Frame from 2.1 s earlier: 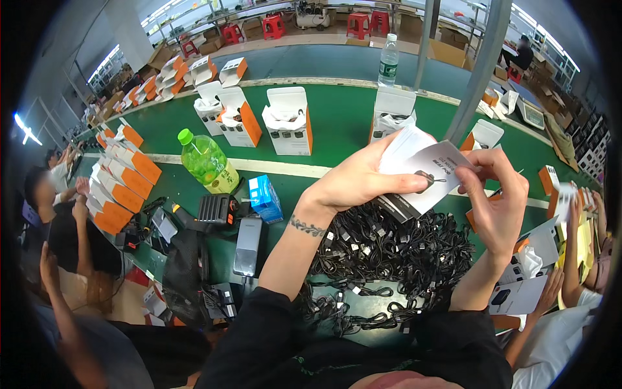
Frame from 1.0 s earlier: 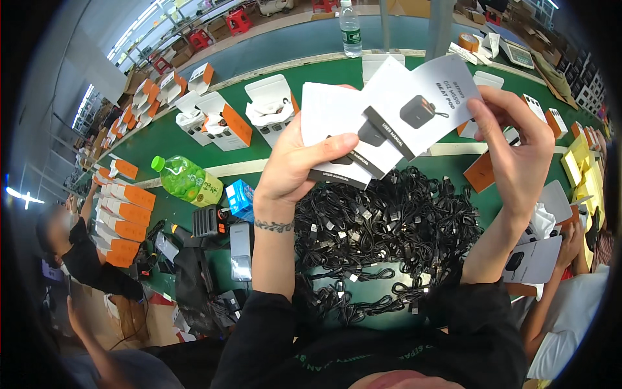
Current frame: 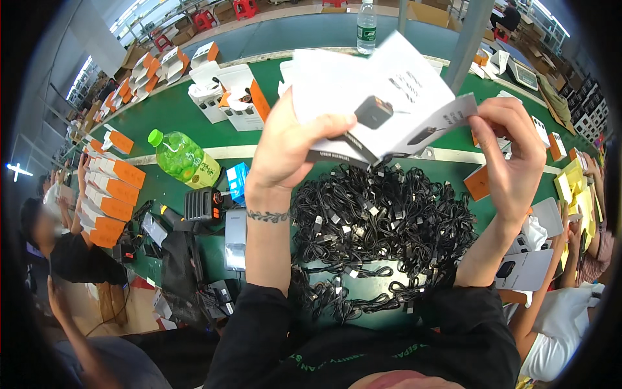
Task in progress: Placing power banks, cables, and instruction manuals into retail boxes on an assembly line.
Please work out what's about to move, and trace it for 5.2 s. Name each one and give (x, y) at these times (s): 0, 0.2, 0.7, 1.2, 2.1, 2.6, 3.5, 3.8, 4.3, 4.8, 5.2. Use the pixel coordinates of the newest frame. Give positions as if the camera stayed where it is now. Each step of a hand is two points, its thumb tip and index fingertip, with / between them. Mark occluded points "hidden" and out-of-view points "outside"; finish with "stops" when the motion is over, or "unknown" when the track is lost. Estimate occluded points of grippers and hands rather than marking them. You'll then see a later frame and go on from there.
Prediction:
stack of white user manuals: (355, 102) (260, 76) (201, 96) (200, 111) (238, 83) (270, 87) (211, 102) (216, 113) (216, 118) (218, 94) (240, 87)
single white user manual: (432, 128) (424, 99) (327, 71) hidden hidden hidden hidden hidden hidden hidden hidden
single white user manual: hidden hidden hidden hidden hidden (303, 61) (311, 80) hidden hidden hidden hidden
coiled black USB cable: hidden hidden hidden hidden hidden hidden hidden hidden (355, 142) (339, 76) (359, 86)
left hand: (351, 120)/(349, 72) (241, 71)/(246, 58) (172, 93)/(181, 65) (162, 100)/(169, 82) (209, 76)/(216, 66) (268, 82)/(264, 60) (191, 82)/(190, 67) (195, 80)/(194, 67) (207, 81)/(200, 62) (200, 78)/(199, 61) (209, 73)/(226, 50)
right hand: (476, 119)/(479, 113) (468, 114)/(469, 102) (341, 54)/(342, 54) (339, 89)/(337, 86) (365, 84)/(364, 83) (315, 6)/outside (317, 66)/(318, 66) (320, 79)/(323, 75) (360, 144)/(354, 132) (348, 70)/(349, 68) (364, 77)/(362, 75)

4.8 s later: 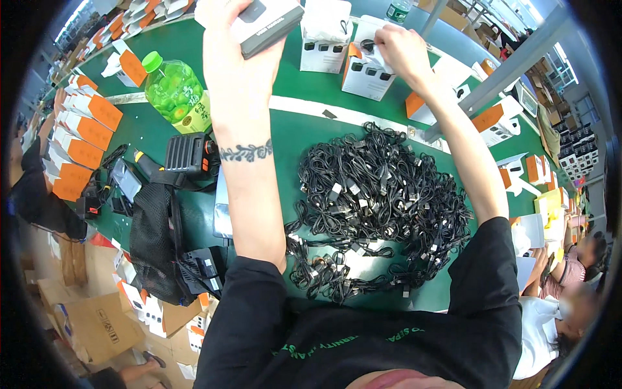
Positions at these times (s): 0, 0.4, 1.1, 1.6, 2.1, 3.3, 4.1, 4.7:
stack of white user manuals: (258, 19) (287, 18) (306, 12) (354, 30) (278, 21) (280, 23) (284, 40) (280, 26)
single white user manual: hidden hidden hidden (363, 32) outside hidden hidden hidden
coiled black USB cable: (369, 46) (384, 61) (395, 64) hidden hidden hidden hidden hidden
open white and orange retail box: (325, 44) (325, 44) (325, 44) (325, 44) (325, 44) (325, 44) (401, 75) (376, 69)
left hand: outside outside outside (358, 25)/(354, 7) (285, 9)/outside (270, 3)/outside (276, 2)/outside (271, 3)/outside
right hand: (381, 43)/(381, 41) (392, 54)/(390, 52) (410, 64)/(404, 58) (413, 0)/outside (417, 1)/outside (412, 29)/(415, 32) (408, 57)/(411, 55) (357, 48)/(363, 41)

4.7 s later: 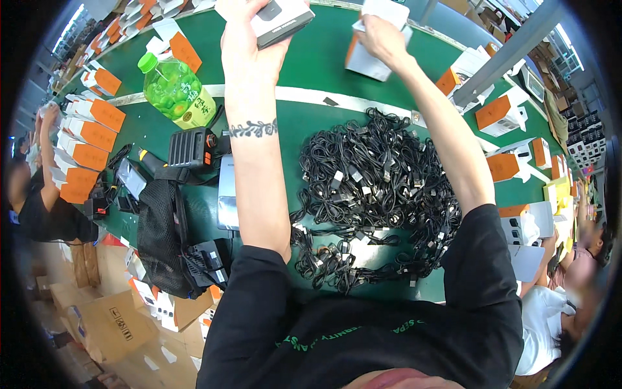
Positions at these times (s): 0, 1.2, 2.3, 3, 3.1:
stack of white user manuals: (272, 16) (272, 14) (269, 13) (343, 6) (373, 10)
coiled black USB cable: hidden (354, 30) (384, 41) hidden hidden
left hand: outside outside (272, 1)/outside (346, 3)/outside (378, 14)/outside
right hand: (356, 33)/(363, 26) (363, 31)/(366, 29) (397, 49)/(389, 38) (410, 52)/(410, 21) (420, 38)/(426, 1)

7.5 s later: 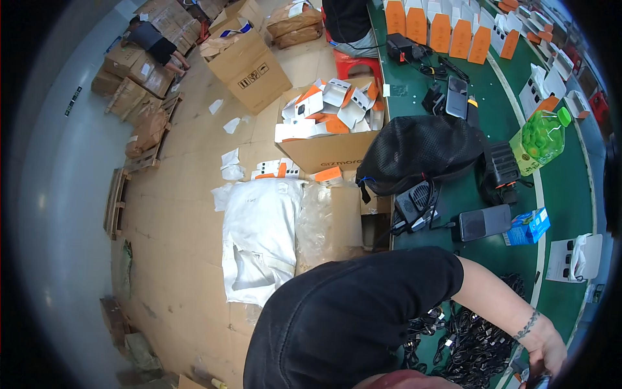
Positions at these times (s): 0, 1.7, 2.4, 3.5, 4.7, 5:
stack of white user manuals: hidden hidden (587, 293) (592, 271) hidden hidden

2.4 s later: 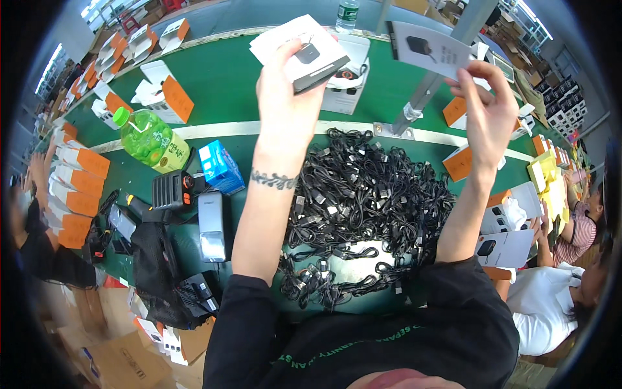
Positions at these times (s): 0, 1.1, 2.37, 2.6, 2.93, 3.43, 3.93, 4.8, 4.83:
stack of white user manuals: (303, 53) (258, 65) (293, 40) (312, 62) (359, 112) (324, 92) (313, 88) (171, 69) (171, 68)
single white user manual: hidden hidden (295, 38) (315, 61) (393, 119) (381, 109) (369, 108) (298, 36) (283, 33)
left hand: (299, 44)/(302, 34) (229, 31)/(243, 39) (289, 41)/(289, 30) (310, 74)/(309, 45) (367, 125)/(354, 81) (325, 92)/(318, 67) (308, 87)/(305, 62) (148, 68)/(163, 48) (149, 67)/(164, 48)
right hand: (461, 69)/(462, 62) (379, 152)/(373, 140) (400, 103)/(393, 80) (429, 121)/(443, 80) (434, 131)/(452, 103) (460, 117)/(463, 108) (453, 127)/(451, 120) (342, 36)/(341, 24) (323, 29)/(323, 17)

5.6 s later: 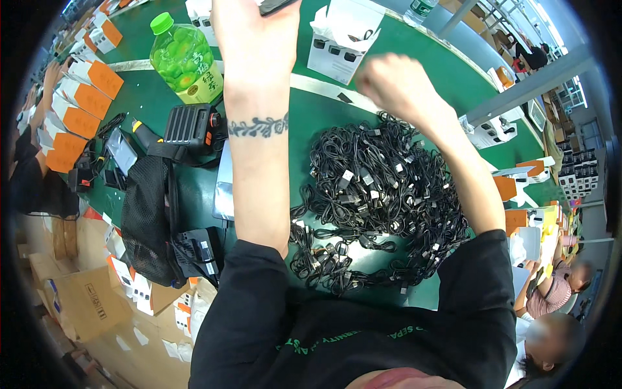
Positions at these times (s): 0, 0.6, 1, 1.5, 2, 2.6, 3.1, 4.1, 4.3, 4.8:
stack of white user manuals: (274, 5) outside outside outside (415, 22) (437, 103) (425, 88) outside outside outside
single white user manual: hidden hidden hidden outside (415, 22) (476, 127) (471, 119) (490, 113) (473, 92) (340, 1)
coiled black USB cable: hidden (391, 88) (361, 28) (394, 40) hidden hidden hidden hidden hidden hidden
left hand: outside outside outside outside (425, 14)/(426, 7) (445, 102)/(437, 73) (431, 76)/(425, 58) outside outside outside
right hand: (368, 88)/(364, 81) (406, 97)/(404, 83) (377, 26)/(375, 23) (407, 56)/(399, 46) (521, 160)/(532, 154) (516, 154)/(534, 143) (524, 148)/(530, 141) (526, 144)/(530, 133) (506, 121)/(509, 112) outside

